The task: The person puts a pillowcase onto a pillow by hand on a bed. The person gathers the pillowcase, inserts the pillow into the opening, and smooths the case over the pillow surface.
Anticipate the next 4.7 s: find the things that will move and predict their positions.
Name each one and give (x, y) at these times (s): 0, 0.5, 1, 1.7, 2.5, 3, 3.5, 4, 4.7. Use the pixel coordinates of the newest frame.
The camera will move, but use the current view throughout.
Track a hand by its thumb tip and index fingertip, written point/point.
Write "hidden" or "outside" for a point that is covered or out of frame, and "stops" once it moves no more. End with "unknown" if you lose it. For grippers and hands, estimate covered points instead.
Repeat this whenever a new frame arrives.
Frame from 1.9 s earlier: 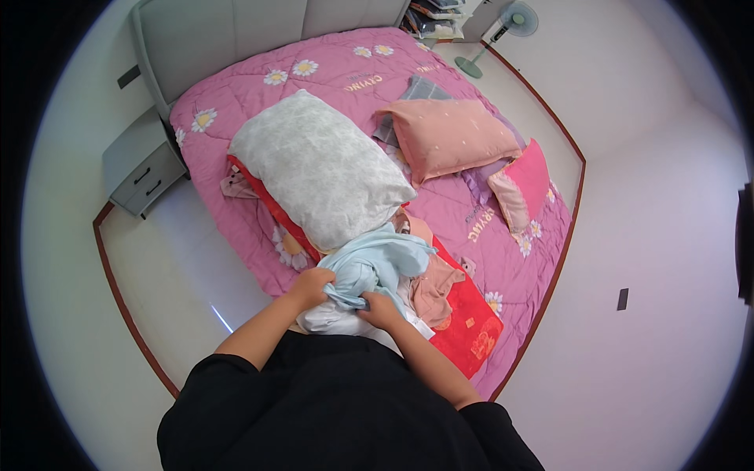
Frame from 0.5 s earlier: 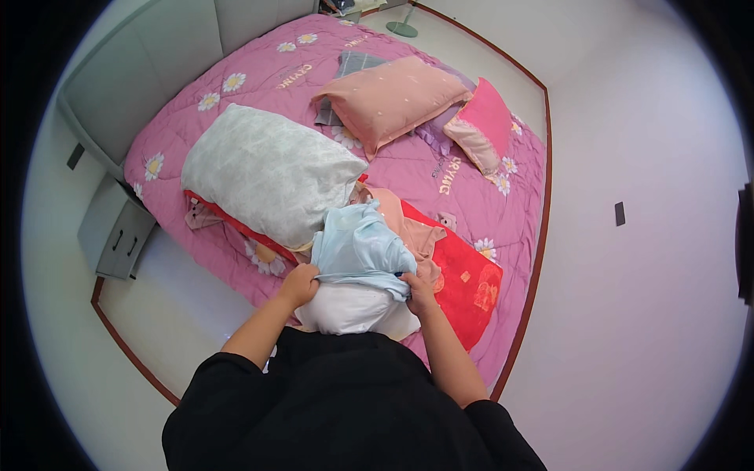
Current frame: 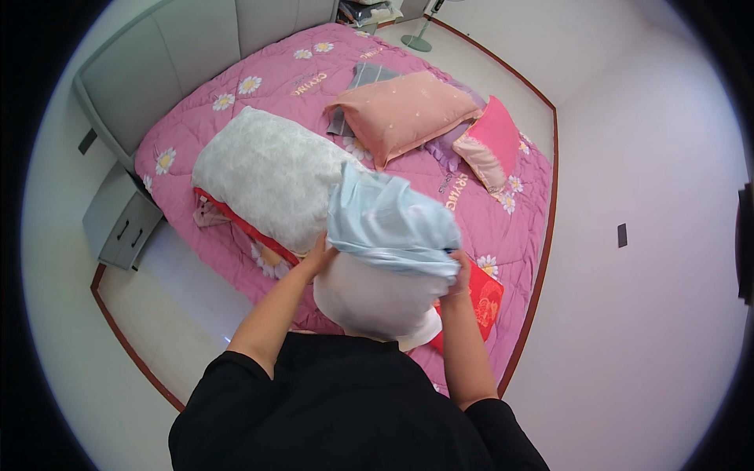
light blue pillowcase: (389, 226) (446, 231) (415, 233) (396, 237) (426, 260) (431, 258) (436, 256) (423, 255) (429, 263)
white satin pillow insert: (377, 294) (406, 284) (402, 297) (403, 314) (397, 321) (392, 315) (397, 313) (398, 316) (405, 321)
left hand: (341, 245)/(332, 229) (380, 254)/(376, 243) (384, 286)/(375, 271) (407, 294)/(411, 263) (397, 284)/(405, 276) (387, 265)/(389, 253) (391, 270)/(393, 265) (379, 296)/(382, 293) (386, 297)/(395, 271)
right hand: (451, 257)/(439, 242) (480, 268)/(477, 262) (442, 262)/(445, 247) (420, 229)/(422, 229) (410, 280)/(408, 264) (406, 279)/(405, 266) (411, 267)/(426, 255) (422, 274)/(431, 269) (398, 291)/(401, 291)

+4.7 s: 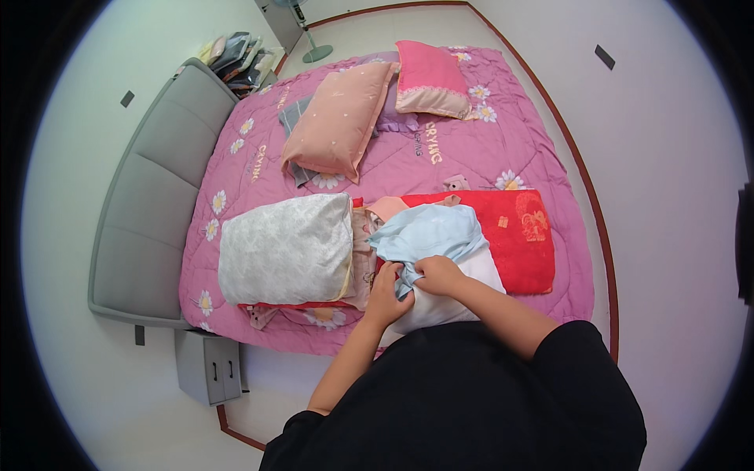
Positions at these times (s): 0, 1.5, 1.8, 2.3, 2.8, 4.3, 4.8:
light blue pillowcase: (424, 234) (410, 247) (413, 250) (410, 251) (407, 256) (377, 257) (368, 285)
white satin pillow insert: (441, 299) (438, 301) (434, 303) (432, 303) (441, 310) (452, 291) (454, 290)
left hand: (409, 291)/(398, 265) (407, 302)/(402, 301) (400, 305)/(396, 304) (392, 311)/(389, 309) (413, 300)/(409, 294) (378, 298)/(366, 293) (394, 313)/(388, 316)
right hand: (416, 278)/(422, 275) (443, 268)/(446, 258) (451, 273)/(454, 271) (443, 275)/(444, 268) (420, 301)/(419, 294) (397, 329)/(388, 296) (403, 337)/(397, 325)

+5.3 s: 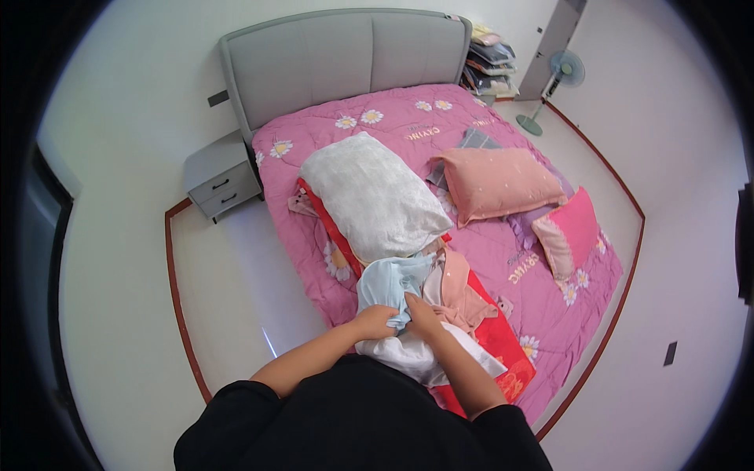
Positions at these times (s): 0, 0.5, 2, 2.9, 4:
light blue pillowcase: (391, 283) (383, 281) (372, 286) (369, 290) (381, 290)
left hand: (394, 330)/(395, 322) (362, 304)/(361, 294) (359, 301)/(357, 295) (359, 302)/(357, 297) (385, 308)/(386, 293)
right hand: (404, 320)/(404, 294) (396, 314)/(390, 314) (379, 319)/(382, 304) (386, 320)/(385, 305) (411, 279)/(408, 285)

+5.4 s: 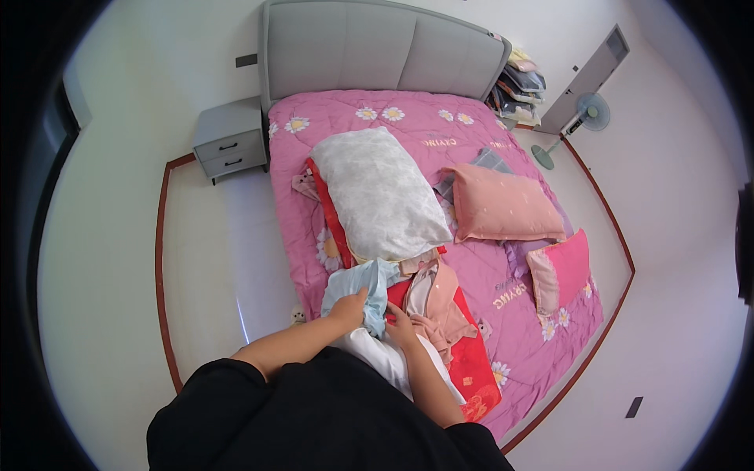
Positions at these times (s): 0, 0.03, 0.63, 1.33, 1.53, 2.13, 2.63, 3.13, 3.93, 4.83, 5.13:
left hand: (359, 311)/(362, 298) (358, 311)/(360, 297) (355, 301)/(356, 291) (351, 299)/(355, 294) (345, 289)/(344, 284) (349, 327)/(347, 319) (344, 306)/(351, 300) (342, 313)/(344, 304) (348, 307)/(353, 304) (344, 306)/(343, 301) (343, 301)/(348, 296)
right hand: (383, 323)/(383, 301) (381, 325)/(383, 299) (381, 304)/(380, 293) (353, 337)/(353, 330) (362, 325)/(367, 311) (373, 325)/(370, 314) (357, 336)/(360, 321) (360, 329)/(360, 317) (390, 277)/(383, 283) (359, 319)/(366, 301) (367, 323)/(370, 313)

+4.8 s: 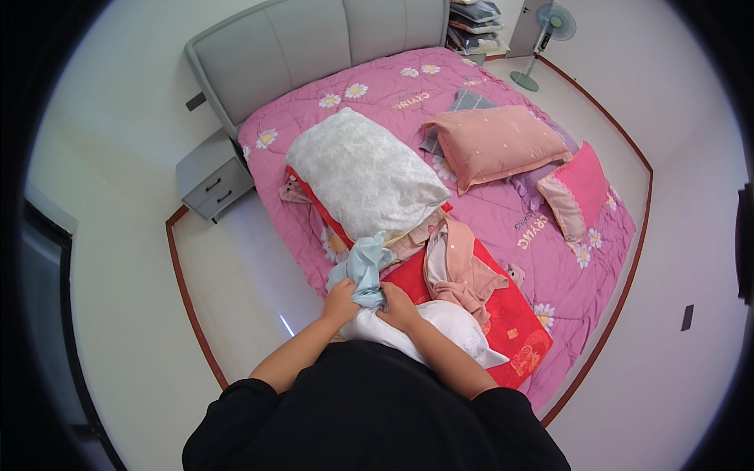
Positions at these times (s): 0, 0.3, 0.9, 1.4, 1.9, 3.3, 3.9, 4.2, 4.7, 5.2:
light blue pillowcase: (364, 268) (374, 273) (403, 266) (442, 179) (452, 267) (441, 238) (442, 242) (444, 237) (435, 235) (435, 227)
white satin pillow insert: (415, 333) (413, 333) (427, 329) (420, 263) (431, 314) (410, 294) (414, 297) (415, 291) (417, 292) (420, 295)
left hand: (361, 298)/(358, 294) (359, 294)/(361, 287) (378, 287)/(377, 277) (428, 185)/(429, 174) (444, 287)/(447, 275) (397, 234)/(403, 229) (409, 243)/(412, 236) (407, 238)/(409, 229) (408, 261)/(407, 253) (423, 255)/(439, 246)
right hand: (378, 307)/(379, 287) (388, 309)/(388, 298) (423, 299)/(421, 293) (480, 229)/(466, 219) (474, 320)/(491, 314) (415, 259)/(428, 256) (412, 281)/(419, 275) (428, 272)/(436, 267) (449, 276)/(449, 272) (426, 274)/(429, 270)

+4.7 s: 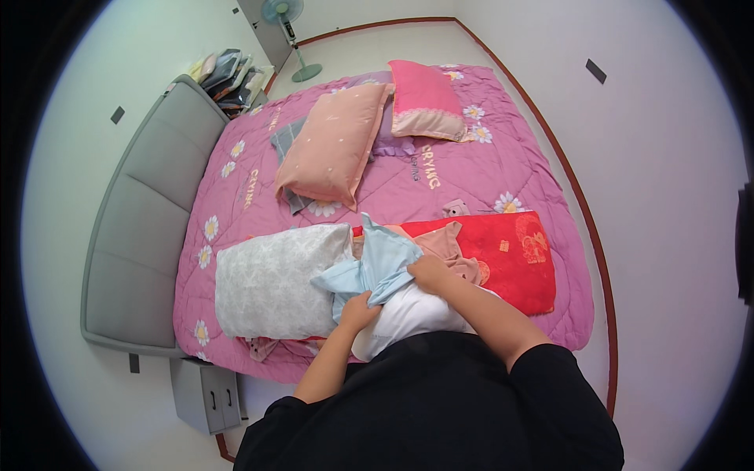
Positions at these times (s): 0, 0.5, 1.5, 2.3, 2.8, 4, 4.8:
light blue pillowcase: (372, 266) (365, 264) (350, 241) (363, 292) (353, 317) (343, 339) (344, 331)
white satin pillow insert: (411, 313) (415, 316) (420, 306) (454, 306) (451, 312) (427, 346) (432, 337)
left hand: (379, 305)/(372, 299) (382, 291)/(384, 273) (372, 279)/(367, 274) (370, 316)/(367, 301) (383, 332)/(376, 321) (386, 353)/(378, 353) (378, 349)/(371, 345)
right hand: (415, 277)/(412, 275) (400, 299)/(398, 292) (404, 286)/(392, 247) (398, 330)/(392, 304) (400, 344)/(390, 333) (388, 334)/(372, 335) (390, 325)/(375, 320)

